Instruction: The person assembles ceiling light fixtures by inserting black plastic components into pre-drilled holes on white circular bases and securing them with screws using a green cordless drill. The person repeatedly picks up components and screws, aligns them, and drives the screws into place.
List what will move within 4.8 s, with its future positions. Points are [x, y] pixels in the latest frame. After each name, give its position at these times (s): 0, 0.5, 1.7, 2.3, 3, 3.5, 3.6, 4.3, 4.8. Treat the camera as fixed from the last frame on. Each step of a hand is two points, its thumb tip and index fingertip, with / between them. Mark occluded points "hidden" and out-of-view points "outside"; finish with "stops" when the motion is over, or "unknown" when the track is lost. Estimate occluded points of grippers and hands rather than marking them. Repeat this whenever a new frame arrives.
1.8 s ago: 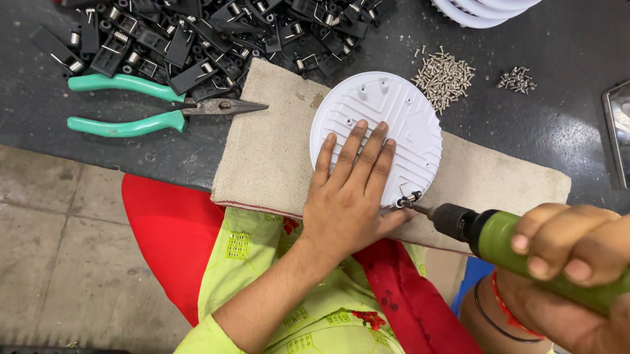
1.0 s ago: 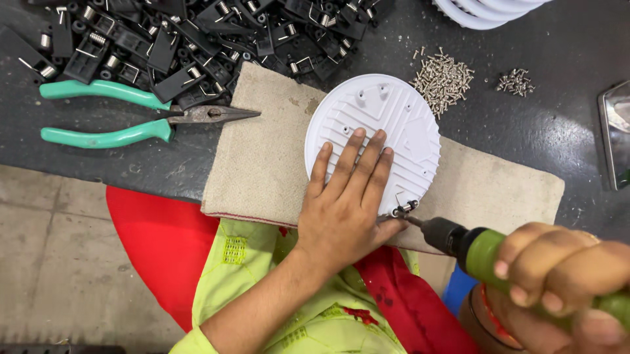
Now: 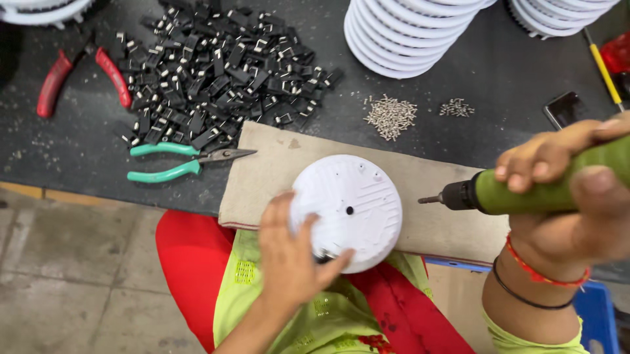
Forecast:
green electric screwdriver: [541, 185] [557, 184] [513, 220] [520, 169] outside stops
white circular light base: [346, 211] [339, 185] [346, 184] [346, 182] [340, 179] [339, 173] [341, 174] stops
black plastic spring clip: hidden hidden hidden hidden hidden hidden [266, 85] [361, 217] [360, 225]
left hand: [346, 247]/[315, 220] [325, 139]/[339, 131] [341, 137]/[346, 127] [330, 118]/[335, 108] [282, 92]/[291, 81] [277, 87]/[279, 68] [282, 95]/[285, 77] [354, 228]/[364, 206] [350, 229]/[355, 216]
right hand: [561, 180]/[576, 156] [525, 184]/[539, 164] [463, 209]/[488, 184] [485, 187]/[488, 157] [356, 226]/[358, 208] [367, 209]/[371, 193] [367, 207]/[370, 192] [371, 223]/[367, 209] [374, 228]/[370, 219]

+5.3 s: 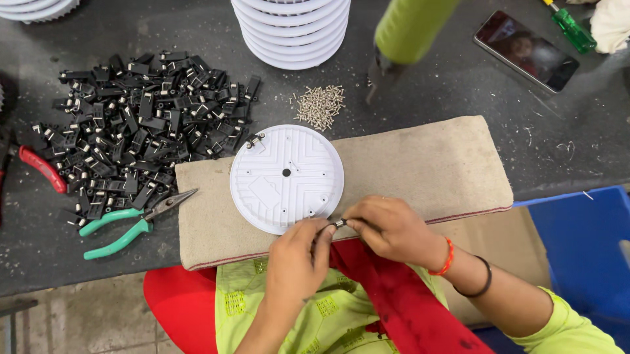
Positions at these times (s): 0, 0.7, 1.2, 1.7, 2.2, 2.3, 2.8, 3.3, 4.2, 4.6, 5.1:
black plastic spring clip: [338, 224] [345, 243] [341, 203] [344, 217] [335, 203] [336, 203] [341, 200] [347, 196] [354, 200] [351, 194] [350, 195]
left hand: [330, 230]/[326, 224] [328, 245]/[337, 248] [332, 205]/[314, 200] [319, 199]/[317, 194] [328, 207]/[320, 211] [328, 208]/[320, 209] [332, 209]/[324, 209] [336, 209]/[325, 209] stops
right hand: [354, 224]/[350, 217] [354, 250]/[353, 249] [339, 221]/[349, 214] [335, 226]/[350, 220] [391, 99]/[383, 94] [401, 80]/[393, 76] [389, 85]/[386, 81] [363, 188]/[352, 180] [360, 201]/[343, 193] [358, 195]/[348, 190] [351, 192]/[348, 186]

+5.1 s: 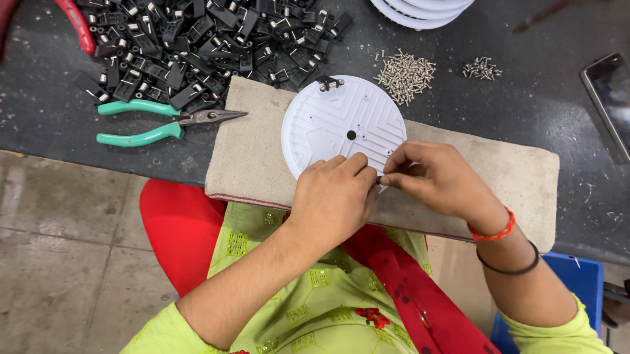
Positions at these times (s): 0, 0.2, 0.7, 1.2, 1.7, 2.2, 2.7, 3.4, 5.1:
green electric screwdriver: [625, 62] [625, 62] [552, 149] [537, 186] [549, 204] [543, 171] outside outside [590, 105]
left hand: [374, 191]/[363, 187] [373, 190]/[364, 187] [375, 185]/[368, 187] [380, 184]/[374, 186] [378, 195]/[377, 192] [382, 190]/[368, 164] [380, 195]/[361, 144] unknown
right hand: [389, 180]/[387, 172] [444, 163]/[444, 150] [580, 129]/[596, 91] [577, 170]/[600, 128] [550, 195]/[589, 148] [533, 165]/[560, 119] outside/[591, 106] [481, 82]/[475, 77] [587, 126]/[610, 95]

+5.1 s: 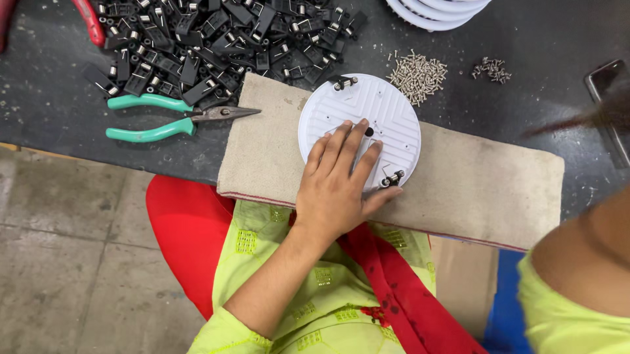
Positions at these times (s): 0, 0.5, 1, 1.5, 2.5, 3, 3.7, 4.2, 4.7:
green electric screwdriver: [610, 113] [534, 183] [518, 199] [522, 177] outside stops
white circular light base: [359, 134] [350, 130] [332, 116] [338, 119] [418, 200] [435, 224] outside outside outside
black plastic spring clip: [392, 180] [392, 180] [392, 180] [392, 180] [393, 218] [373, 206] hidden hidden hidden
left hand: [396, 189]/[375, 142] [397, 192]/[379, 143] [399, 195]/[381, 144] [399, 197]/[383, 145] [358, 217]/[376, 181] [347, 207]/[358, 173] [340, 179]/[337, 164] [348, 155]/[347, 141] outside
right hand: [612, 133]/outside [546, 179]/[541, 155] [497, 187]/[524, 166] [473, 177]/[497, 156] [381, 250]/[411, 191] [483, 216]/[463, 152] [610, 276]/[599, 257] [622, 244]/[610, 222] [568, 229]/[583, 225]

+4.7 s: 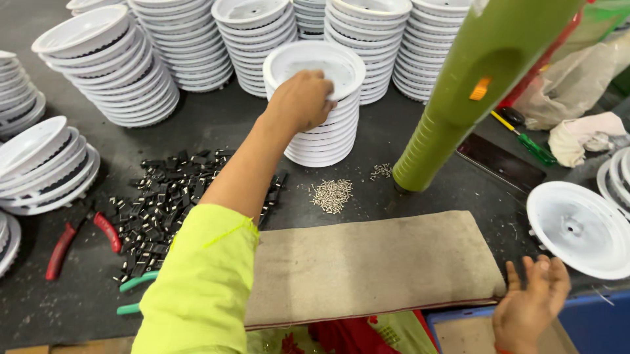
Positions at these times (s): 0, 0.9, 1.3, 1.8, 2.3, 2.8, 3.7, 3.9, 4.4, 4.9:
green electric screwdriver: [472, 84] [365, 144] [427, 238] [432, 248] [423, 235] [429, 248] [400, 102] stops
white circular light base: [314, 69] [314, 282] [305, 266] [305, 262] [307, 260] [306, 259] [307, 262] [305, 261] [297, 254] [297, 254]
black plastic spring clip: hidden hidden hidden hidden hidden hidden hidden hidden [325, 282] [346, 300]
left hand: [332, 100]/[325, 94] [300, 345]/[285, 353] [351, 308]/[322, 254] [349, 308]/[321, 259] [353, 290]/[320, 251] [353, 296]/[320, 254] [257, 230]/[257, 211] [255, 224]/[251, 203] [328, 294]/[320, 287] [339, 306]/[334, 295]
right hand: [542, 266]/[556, 257] [382, 117]/[383, 89] [440, 242]/[434, 209] [404, 253]/[415, 231] [411, 227]/[416, 212] [381, 258]/[392, 237] [360, 268]/[361, 245] [330, 301]/[333, 278] [346, 282]/[338, 275] [363, 300]/[358, 289]

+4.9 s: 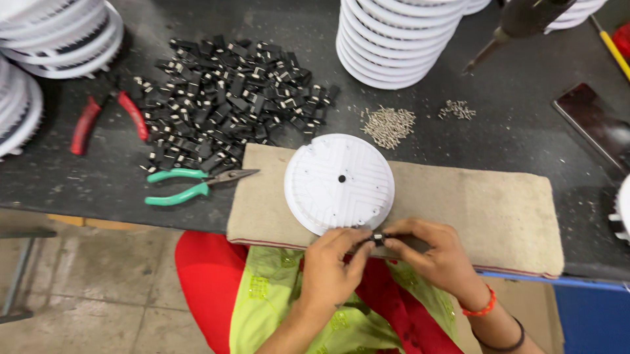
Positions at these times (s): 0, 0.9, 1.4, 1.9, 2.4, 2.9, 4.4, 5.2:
black plastic spring clip: [376, 239] [377, 232] [373, 223] [374, 260] [371, 222] [375, 233] [366, 219] [372, 219]
left hand: [368, 244]/[366, 232] [367, 240]/[366, 230] [361, 227]/[366, 235] [370, 263]/[370, 260] [362, 218]/[339, 206] [359, 218]/[352, 208] [359, 220]/[352, 223] [365, 222]/[356, 223]
right hand: [392, 243]/[389, 231] [394, 238]/[389, 227] [390, 235]/[383, 224] [383, 264]/[383, 269] [366, 235]/[380, 228] [369, 242]/[386, 238] [448, 121]/[442, 114] [450, 125]/[447, 119]

